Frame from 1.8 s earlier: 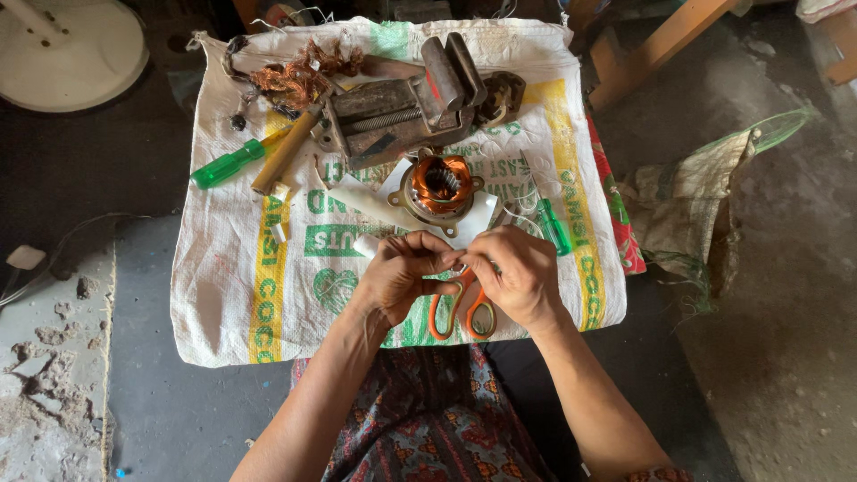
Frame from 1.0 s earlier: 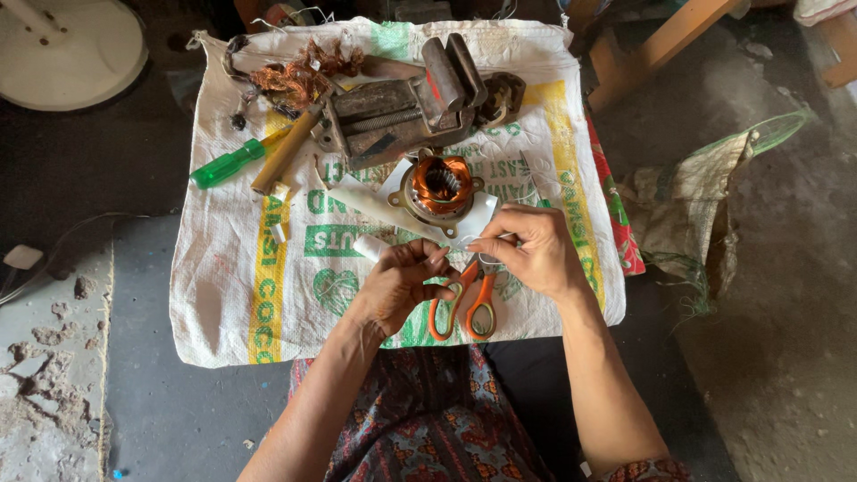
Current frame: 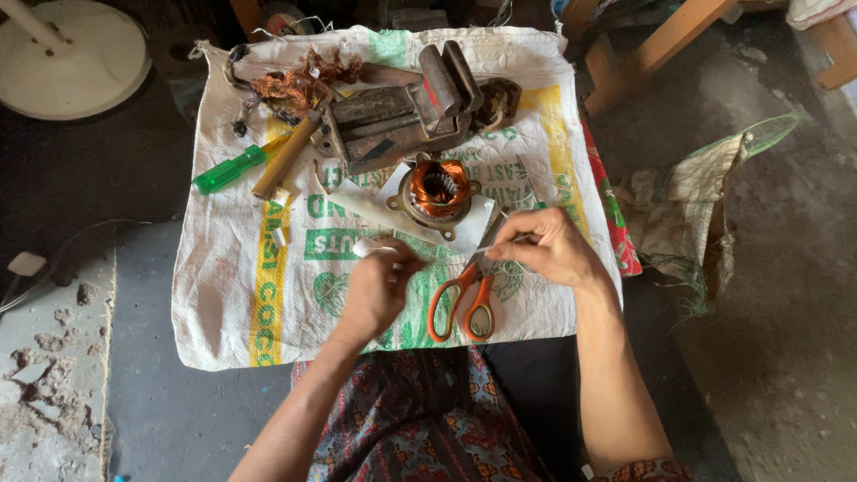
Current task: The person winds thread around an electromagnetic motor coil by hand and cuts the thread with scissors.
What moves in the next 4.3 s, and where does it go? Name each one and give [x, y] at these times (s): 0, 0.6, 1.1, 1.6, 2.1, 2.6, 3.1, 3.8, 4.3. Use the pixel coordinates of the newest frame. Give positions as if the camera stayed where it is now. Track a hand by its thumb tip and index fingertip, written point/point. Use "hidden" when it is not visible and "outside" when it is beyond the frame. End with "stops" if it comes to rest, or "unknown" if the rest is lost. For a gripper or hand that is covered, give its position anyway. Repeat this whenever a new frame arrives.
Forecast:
length of white thread: [453, 256] [435, 238] [419, 232] [450, 235] [421, 235] [445, 234] [411, 241] [410, 232] [319, 280]
left hand: [415, 264]/[420, 265] [456, 271]/[434, 199] [305, 263]/[305, 255] [439, 245]/[438, 240] [366, 289]/[340, 226] [403, 250]/[406, 246] [392, 303]/[350, 230] [294, 263]/[289, 265] [451, 247]/[446, 233]
right hand: [490, 258]/[495, 256] [457, 229]/[469, 233] [519, 209]/[525, 211] [458, 234]/[468, 235] [476, 219]/[488, 224] [489, 217]/[498, 221] [473, 225]/[483, 229] [511, 207]/[520, 211] [451, 241]/[456, 238]

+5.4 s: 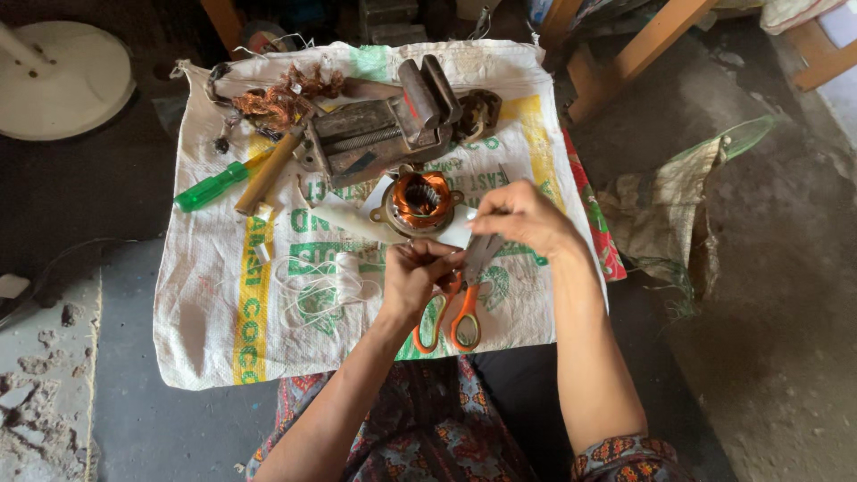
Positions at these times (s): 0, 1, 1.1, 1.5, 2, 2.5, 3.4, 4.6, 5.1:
length of white thread: [316, 289] [309, 292] [315, 291] [315, 291] [362, 278] [404, 271] [314, 290] stops
left hand: [456, 256]/[458, 255] [446, 236]/[441, 232] [443, 238]/[441, 232] [443, 249]/[437, 241] [236, 300]/[212, 310] [354, 242]/[352, 230] [441, 225]/[441, 216] [437, 248]/[441, 252] [427, 250]/[432, 249]
right hand: [476, 230]/[480, 230] [456, 243]/[455, 242] [458, 244]/[457, 243] [456, 245]/[454, 245] [452, 238]/[453, 240] [436, 205]/[437, 198] [454, 228]/[453, 223] [496, 181]/[494, 182] [488, 193]/[485, 195]

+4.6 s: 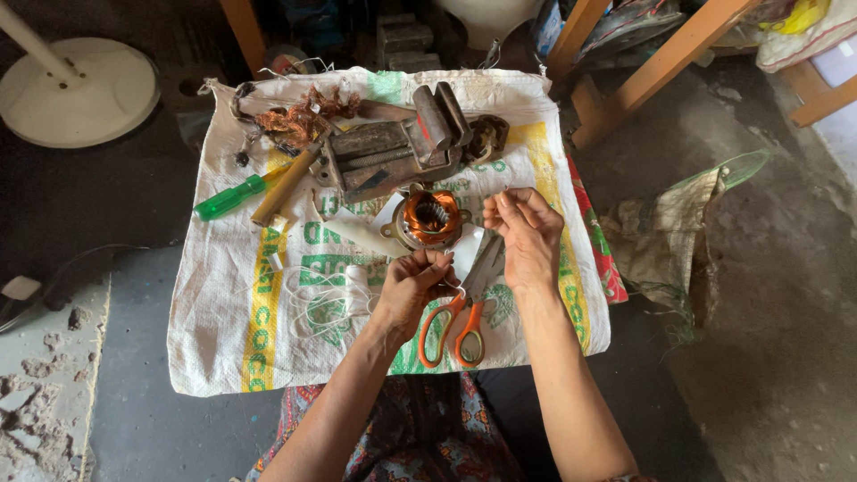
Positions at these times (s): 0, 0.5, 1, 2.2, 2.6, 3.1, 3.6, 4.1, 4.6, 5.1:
left hand: [443, 261]/[447, 265] [434, 263]/[439, 262] [445, 271]/[446, 272] [443, 248]/[445, 239] [444, 251]/[445, 245] [428, 250]/[432, 241] [444, 253]/[447, 240] [449, 257]/[452, 254] [448, 253]/[451, 255] [454, 250]/[457, 259]
right hand: [502, 198]/[500, 199] [494, 209]/[491, 211] [476, 219]/[474, 221] [452, 258]/[449, 258] [449, 249]/[451, 241] [484, 235]/[481, 241] [456, 254]/[455, 239] [461, 252]/[473, 230] [466, 260]/[465, 243] [467, 256]/[466, 258]

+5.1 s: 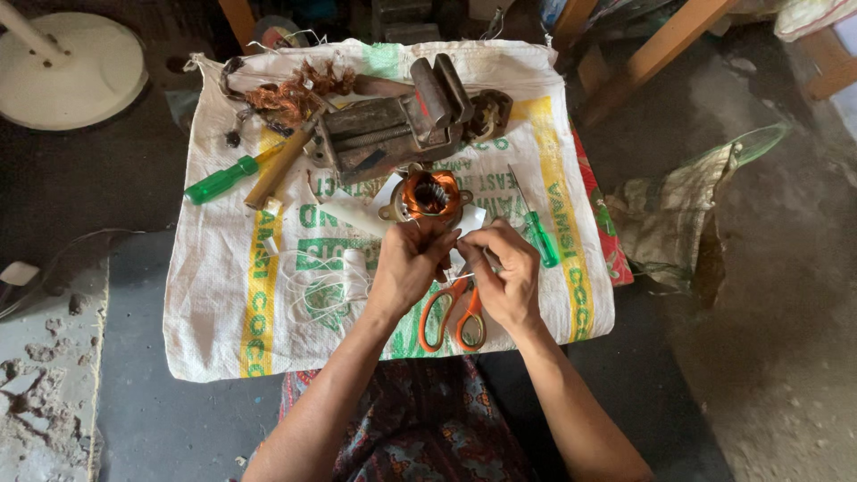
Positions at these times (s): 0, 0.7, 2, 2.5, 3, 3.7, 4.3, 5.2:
left hand: [452, 235]/[455, 245] [464, 261]/[426, 183] [451, 256]/[456, 255] [452, 258]/[455, 255] [452, 260]/[457, 259] [454, 263]/[459, 262] [453, 268]/[457, 264] [451, 270]/[455, 266]
right hand: [465, 241]/[464, 244] [464, 261]/[468, 248] [471, 244]/[471, 247] [471, 244]/[473, 246] [468, 250]/[462, 245] [468, 256]/[466, 251] stops

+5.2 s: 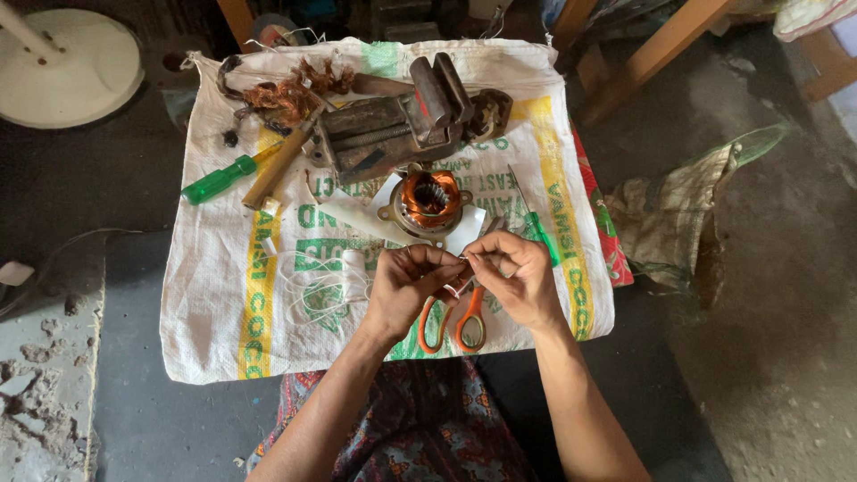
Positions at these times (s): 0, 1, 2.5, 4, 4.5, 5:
left hand: [453, 270]/[458, 265] [457, 270]/[462, 260] [453, 260]/[455, 255] [453, 269]/[455, 259] [440, 256]/[442, 253] [435, 260]/[436, 242]

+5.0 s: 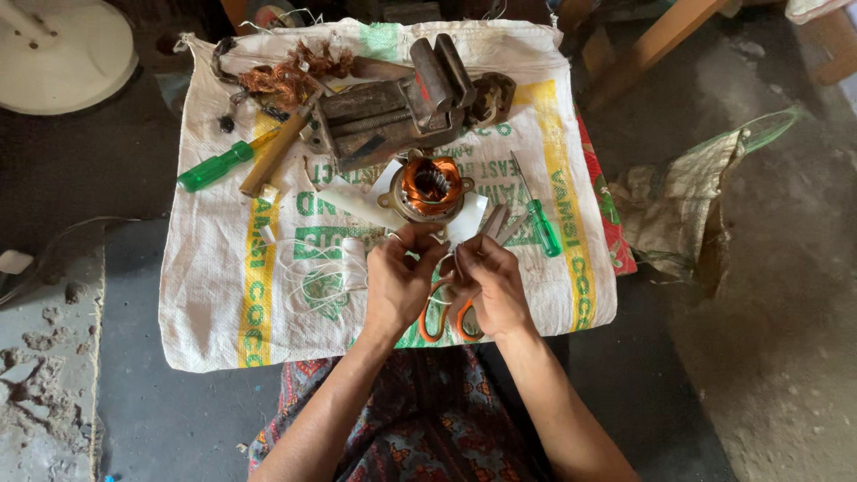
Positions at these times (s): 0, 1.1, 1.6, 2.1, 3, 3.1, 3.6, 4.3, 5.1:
length of white thread: [321, 276] [438, 278] [444, 215] [410, 202] [453, 244] [451, 254] [448, 258] [439, 247] [450, 243]
left hand: [436, 252]/[437, 233] [426, 243]/[426, 244] [359, 209]/[361, 209] [198, 183]/[192, 197] [402, 232]/[399, 231] [424, 233]/[419, 229] [439, 245]/[441, 244] [417, 260]/[415, 255] [430, 260]/[431, 259]
right hand: [465, 251]/[458, 257] [485, 238]/[486, 238] [536, 206]/[540, 199] [591, 193]/[592, 189] [500, 205]/[498, 183] [467, 215]/[452, 202] [445, 254]/[445, 247] [462, 239]/[464, 245] [443, 282]/[432, 274]

